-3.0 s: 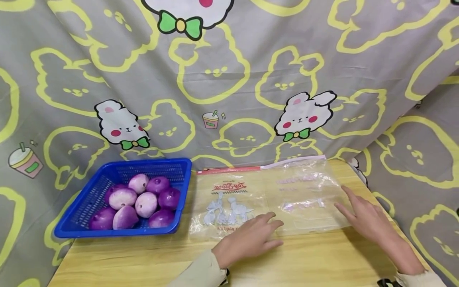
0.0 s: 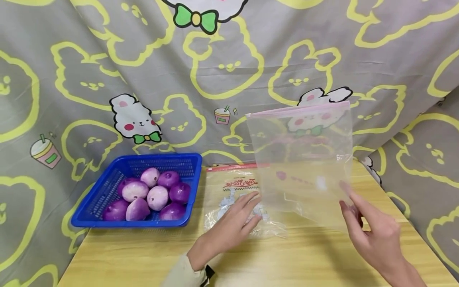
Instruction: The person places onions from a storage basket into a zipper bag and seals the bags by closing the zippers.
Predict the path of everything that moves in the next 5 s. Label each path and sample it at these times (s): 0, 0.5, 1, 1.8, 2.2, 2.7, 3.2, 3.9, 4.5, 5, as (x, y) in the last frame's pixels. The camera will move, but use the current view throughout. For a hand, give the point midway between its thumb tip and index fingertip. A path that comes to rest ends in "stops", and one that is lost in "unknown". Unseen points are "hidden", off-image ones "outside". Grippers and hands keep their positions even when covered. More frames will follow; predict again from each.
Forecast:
clear bag with pale pink zipper: (303, 163) (275, 168) (252, 182) (240, 200) (238, 205) (241, 208) (244, 204) (247, 196) (239, 180) (244, 194)
left hand: (262, 207) (239, 185) (217, 171) (214, 187) (218, 205) (231, 218) (225, 214) (221, 204) (208, 196) (238, 208)
right hand: (346, 198) (320, 209) (302, 217) (274, 237) (252, 240) (229, 216) (248, 213) (282, 201) (270, 181) (261, 183)

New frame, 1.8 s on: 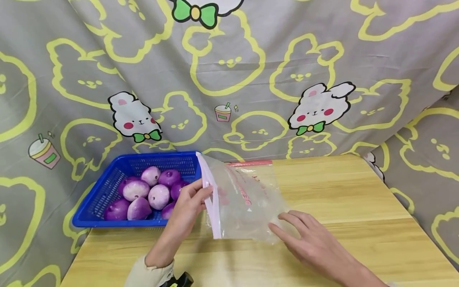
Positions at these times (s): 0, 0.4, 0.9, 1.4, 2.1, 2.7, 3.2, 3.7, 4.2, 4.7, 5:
clear bag with pale pink zipper: (242, 199) (240, 204) (243, 208) (246, 203) (251, 196) (242, 179) (247, 193) (251, 200) (242, 203) (244, 210) (243, 210)
left hand: (216, 186) (220, 204) (234, 218) (227, 213) (223, 203) (210, 195) (240, 207) (235, 217) (228, 226) (225, 223) (224, 221)
right hand: (278, 236) (255, 239) (231, 216) (250, 213) (286, 199) (274, 180) (264, 182) (273, 193) (264, 201) (260, 198) (261, 196)

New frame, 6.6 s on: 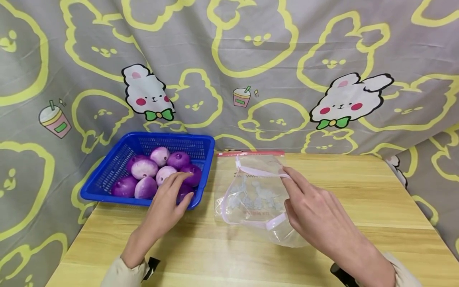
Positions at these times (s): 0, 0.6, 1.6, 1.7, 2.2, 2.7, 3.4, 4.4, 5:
clear bag with pale pink zipper: (260, 201) (260, 199) (268, 192) (268, 192) (268, 192) (270, 189) (270, 185) stops
purple onion: (184, 194) (184, 194) (186, 192) (185, 192) (180, 186) (186, 181) (219, 171) (256, 174) (252, 185)
left hand: (192, 185) (186, 185) (189, 192) (188, 192) (182, 184) (187, 178) (212, 168) (250, 173) (253, 184)
right hand: (288, 190) (288, 188) (288, 177) (288, 176) (287, 174) (289, 168) (288, 162) stops

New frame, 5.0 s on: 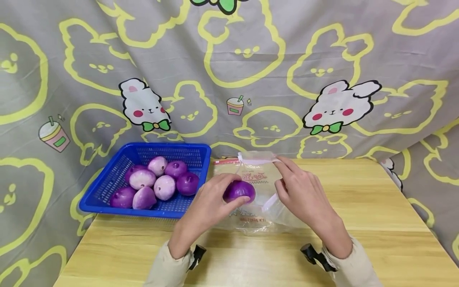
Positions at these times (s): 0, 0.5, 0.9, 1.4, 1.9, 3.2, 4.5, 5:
purple onion: (240, 192) (243, 194) (261, 197) (284, 201) (287, 200) (288, 203) (288, 203) (288, 207)
left hand: (246, 190) (249, 191) (249, 190) (245, 192) (226, 181) (191, 180) (190, 174) (191, 170)
right hand: (278, 170) (279, 172) (281, 170) (284, 169) (287, 168) (288, 169) (289, 169) (283, 174)

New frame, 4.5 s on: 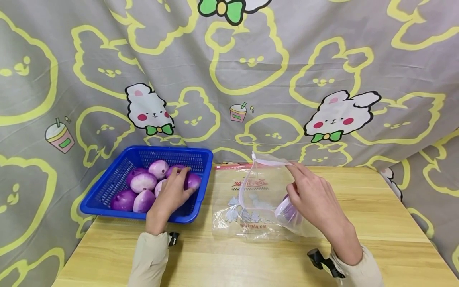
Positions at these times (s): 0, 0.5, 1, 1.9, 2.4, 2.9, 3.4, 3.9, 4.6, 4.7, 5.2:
clear bag with pale pink zipper: (275, 196) (276, 197) (276, 197) (275, 197) (272, 197) (267, 197) (263, 196) (264, 196) (270, 192) (273, 192) (307, 206)
purple onion: (290, 209) (289, 212) (290, 213) (290, 213) (289, 213) (284, 208) (279, 206) (282, 207) (287, 210) (289, 213) (324, 231)
purple onion: (191, 183) (192, 179) (189, 174) (216, 179) (242, 191) (252, 198) (245, 195) (251, 197) (278, 185) (282, 187) (312, 200)
left hand: (192, 178) (193, 174) (191, 169) (219, 178) (246, 195) (257, 200) (248, 197) (250, 197) (254, 202) (258, 202) (267, 204)
right hand: (291, 174) (285, 180) (288, 177) (284, 177) (282, 178) (281, 179) (276, 184) (280, 186) (301, 196) (302, 202) (333, 173)

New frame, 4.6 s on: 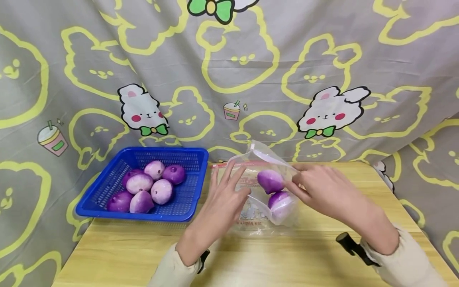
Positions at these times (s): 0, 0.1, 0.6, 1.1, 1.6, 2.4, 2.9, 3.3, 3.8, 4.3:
clear bag with pale pink zipper: (264, 188) (267, 188) (299, 201) (296, 198) (296, 203) (305, 212) (302, 208) (311, 212) (306, 204) (305, 210)
purple onion: (280, 205) (283, 208) (316, 224) (313, 216) (318, 226) (330, 233) (318, 225) (325, 230) (311, 218) (316, 229)
purple onion: (270, 181) (274, 182) (303, 194) (301, 188) (305, 195) (312, 203) (299, 197) (309, 203) (297, 197) (304, 200)
left hand: (249, 199) (252, 198) (261, 200) (264, 195) (267, 200) (270, 204) (272, 207) (277, 213) (279, 216) (274, 213)
right hand: (293, 191) (294, 196) (323, 168) (338, 188) (311, 205) (319, 199) (326, 196) (338, 196) (341, 184) (336, 207)

